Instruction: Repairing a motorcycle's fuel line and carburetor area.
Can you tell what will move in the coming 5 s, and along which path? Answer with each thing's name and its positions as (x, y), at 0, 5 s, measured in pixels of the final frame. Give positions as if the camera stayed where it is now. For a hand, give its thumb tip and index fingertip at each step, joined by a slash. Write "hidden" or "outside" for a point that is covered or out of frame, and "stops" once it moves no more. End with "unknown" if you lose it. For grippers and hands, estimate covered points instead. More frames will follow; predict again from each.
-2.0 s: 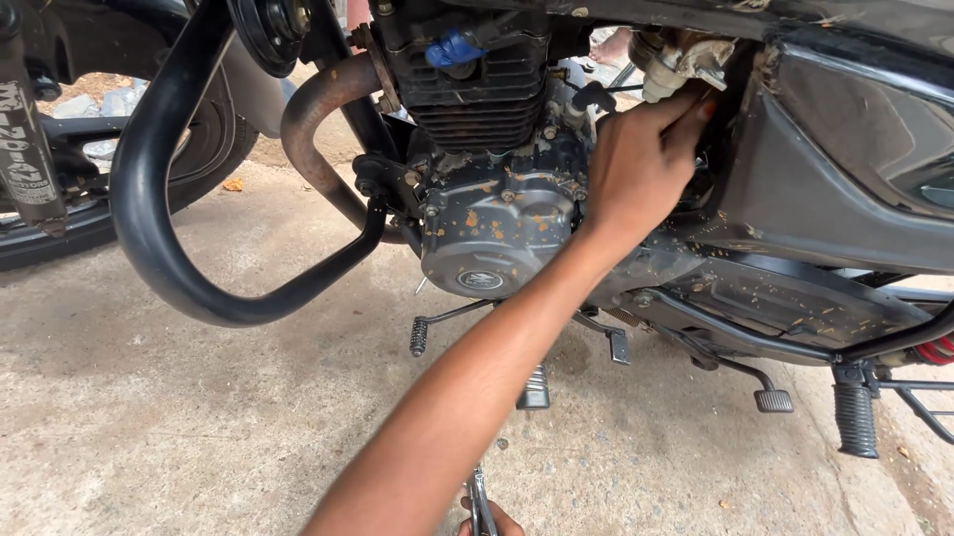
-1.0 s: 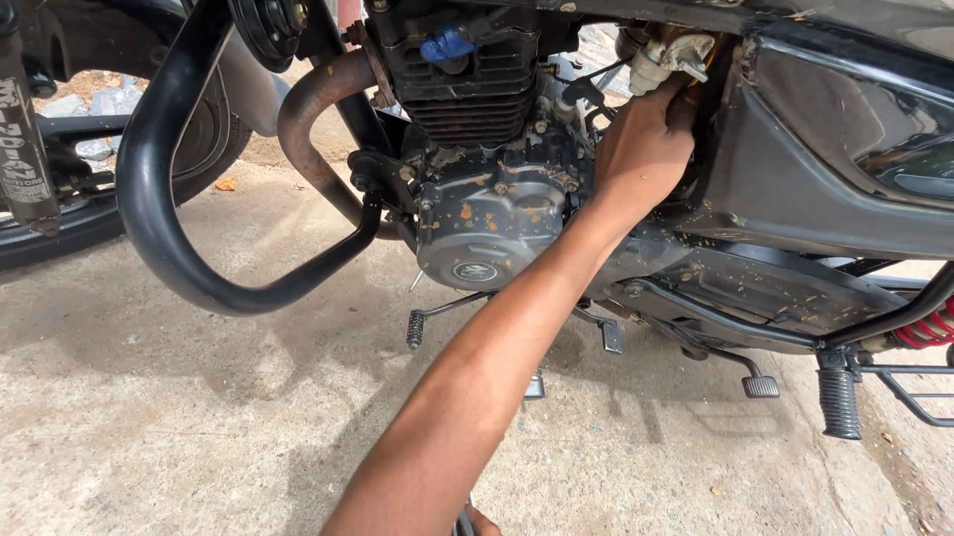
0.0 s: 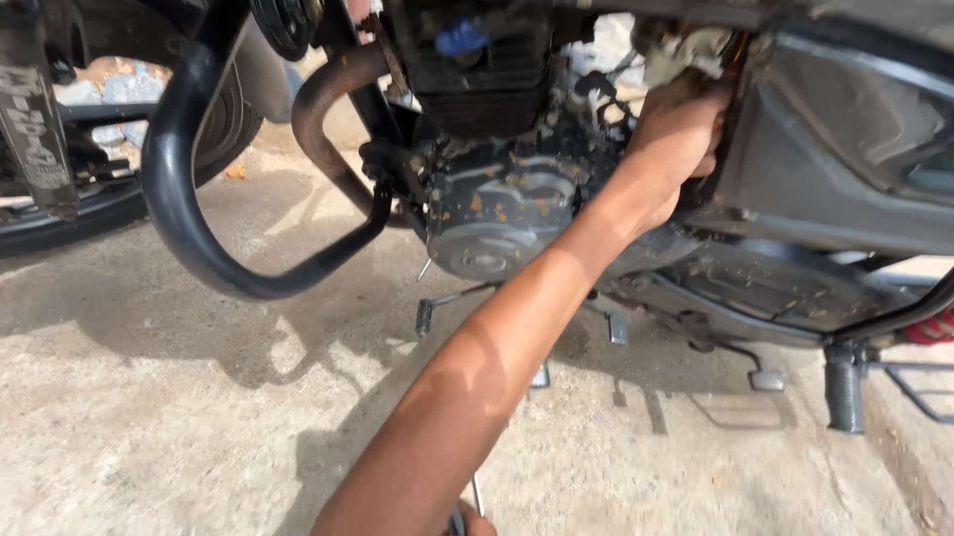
amber fuel hose: (733, 70) (687, 68)

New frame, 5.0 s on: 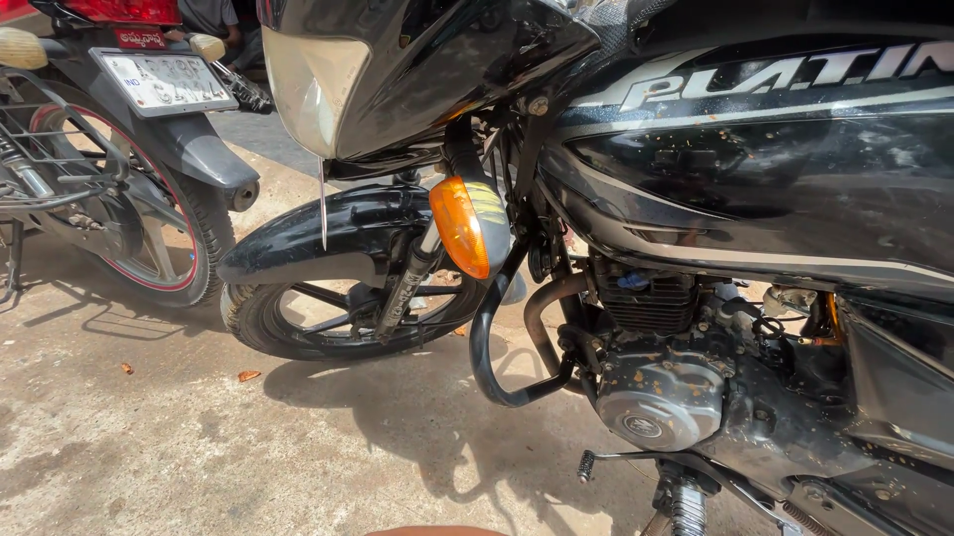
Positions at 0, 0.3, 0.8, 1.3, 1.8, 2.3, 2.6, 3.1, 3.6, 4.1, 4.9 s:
black and orange screwdriver: hidden outside outside outside outside outside (830, 423) (818, 375) (813, 367) (827, 368) (836, 381)
amber fuel hose: (835, 316) (835, 316) (835, 316) (835, 316) (835, 316) (874, 329) (808, 323) (795, 312) (798, 321) (804, 329) (807, 332)

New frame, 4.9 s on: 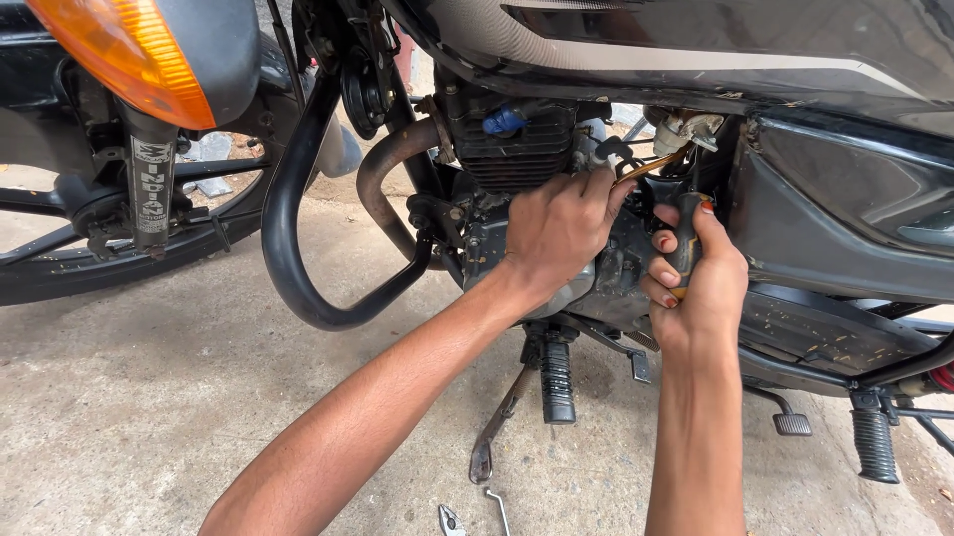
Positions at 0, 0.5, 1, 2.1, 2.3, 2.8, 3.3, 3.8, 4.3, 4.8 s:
black and orange screwdriver: (690, 216) (696, 220) (676, 204) (657, 207) (665, 198) (651, 212) (650, 216) (649, 220) hidden hidden
amber fuel hose: (650, 168) (646, 171) (645, 172) (653, 184) (653, 183) (654, 180) (656, 175) (658, 176) (659, 178) (667, 187)
left hand: (631, 185)/(606, 184) (629, 190)/(602, 192) (626, 194)/(601, 194) (637, 210)/(627, 239) (637, 210)/(623, 238) (642, 209)/(626, 244) (639, 207)/(626, 244) (640, 208)/(636, 246) (639, 217)/(630, 251) (636, 231)/(623, 256)
right hand: (708, 207)/(663, 211) (717, 210)/(668, 217) (679, 202)/(651, 217) (659, 215)/(634, 235) (674, 204)/(644, 226) (629, 205)/(627, 216) (636, 204)/(617, 223) (675, 207)/(644, 215) (632, 208)/(628, 212) (614, 208)/(611, 235)

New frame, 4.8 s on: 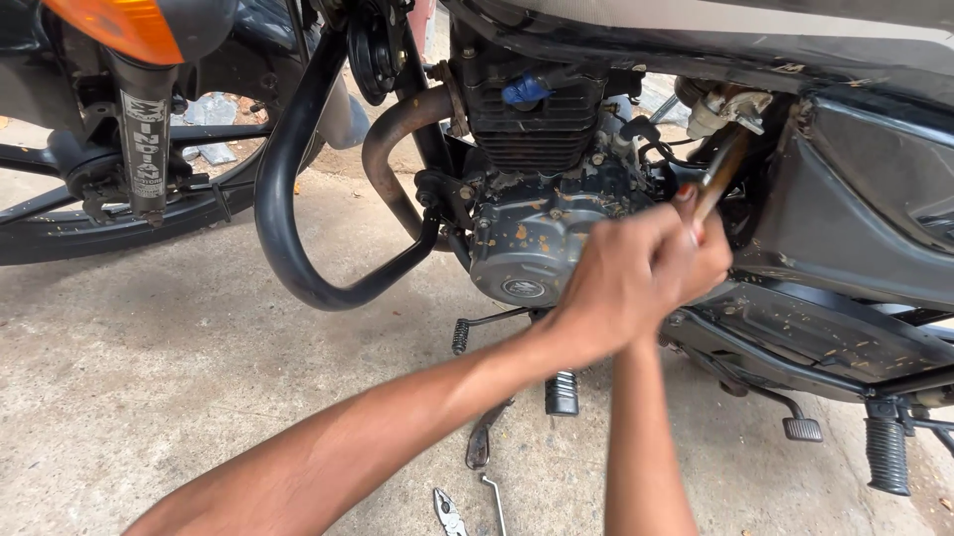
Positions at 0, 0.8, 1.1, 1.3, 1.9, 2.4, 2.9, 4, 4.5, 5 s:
amber fuel hose: (718, 179) (742, 216) (678, 387) (688, 476) (662, 497) (670, 501) (703, 378) (697, 280) (603, 214) (544, 169)
left hand: (690, 227)/(670, 254) (672, 253)/(660, 261) (620, 412)/(598, 402) (627, 476)/(615, 452) (671, 483)/(671, 473) (677, 498)/(669, 490) (632, 343)/(616, 319) (460, 123)/(434, 102) (485, 201)/(472, 180) (479, 180)/(466, 171)
right hand: (659, 199)/(652, 228) (605, 533)/outside (641, 510)/(672, 502) (660, 512)/(710, 493) (657, 524)/(637, 503) (670, 522)/(654, 501) (727, 397)/(723, 384) (747, 204)/(739, 183) (626, 231)/(619, 197) (578, 212)/(582, 213)

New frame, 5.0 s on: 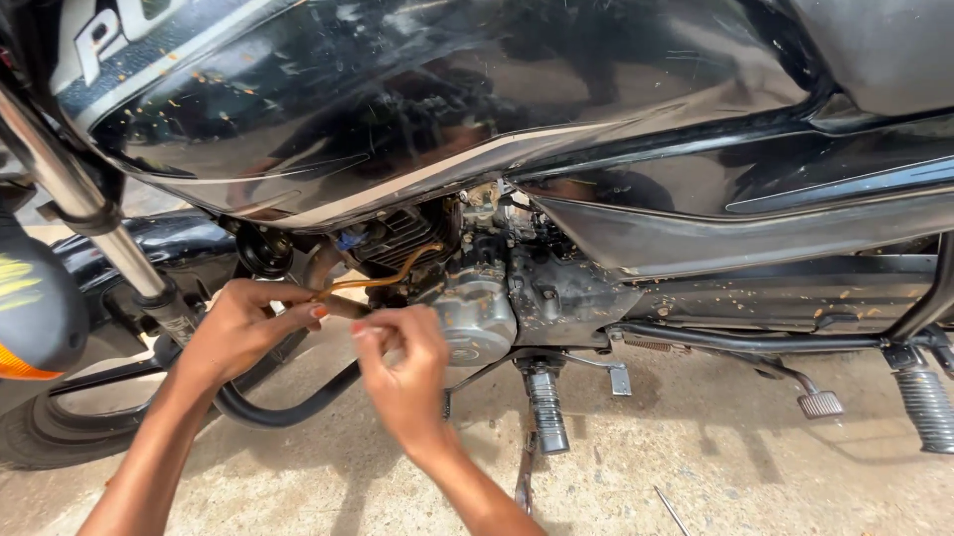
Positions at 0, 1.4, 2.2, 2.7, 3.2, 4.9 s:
left hand: (322, 316)/(325, 307) (292, 302)/(301, 293) (208, 277)/(257, 277) (240, 276)/(267, 280) (236, 266)/(265, 269) unknown
right hand: (365, 323)/(374, 320) (510, 189)/(531, 174) (510, 194)/(512, 185) (511, 188)/(513, 176) (506, 190)/(505, 178) outside

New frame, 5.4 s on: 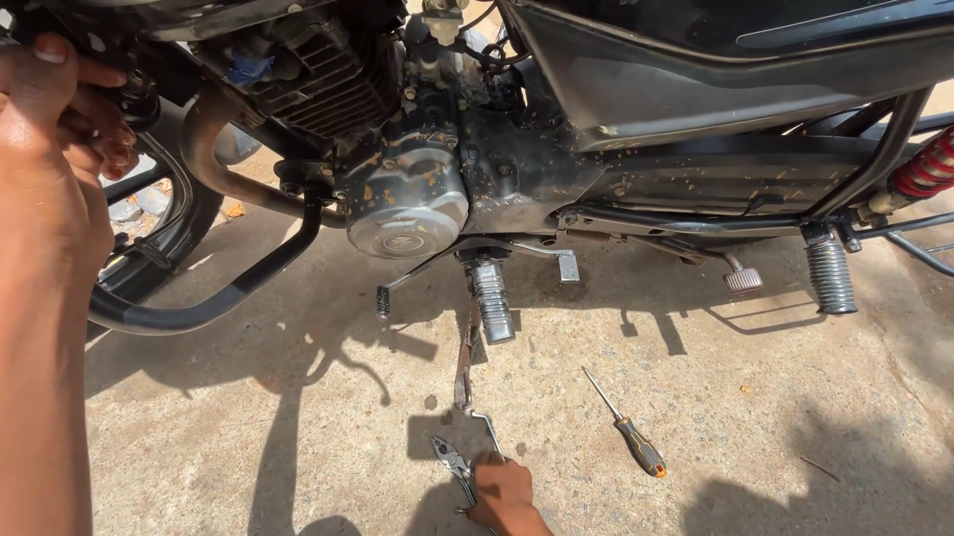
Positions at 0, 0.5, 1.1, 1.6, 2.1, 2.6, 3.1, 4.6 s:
silver pliers: (461, 472) (467, 377) (485, 119) (487, 65) (485, 59) (476, 58) (473, 54) (487, 51)
left hand: (53, 67)/(99, 112) (72, 31)/(112, 75) (33, 29)/(81, 69) (41, 32)/(89, 69) (22, 27)/(75, 71) outside/(48, 75) outside/(45, 67) outside/(48, 84)

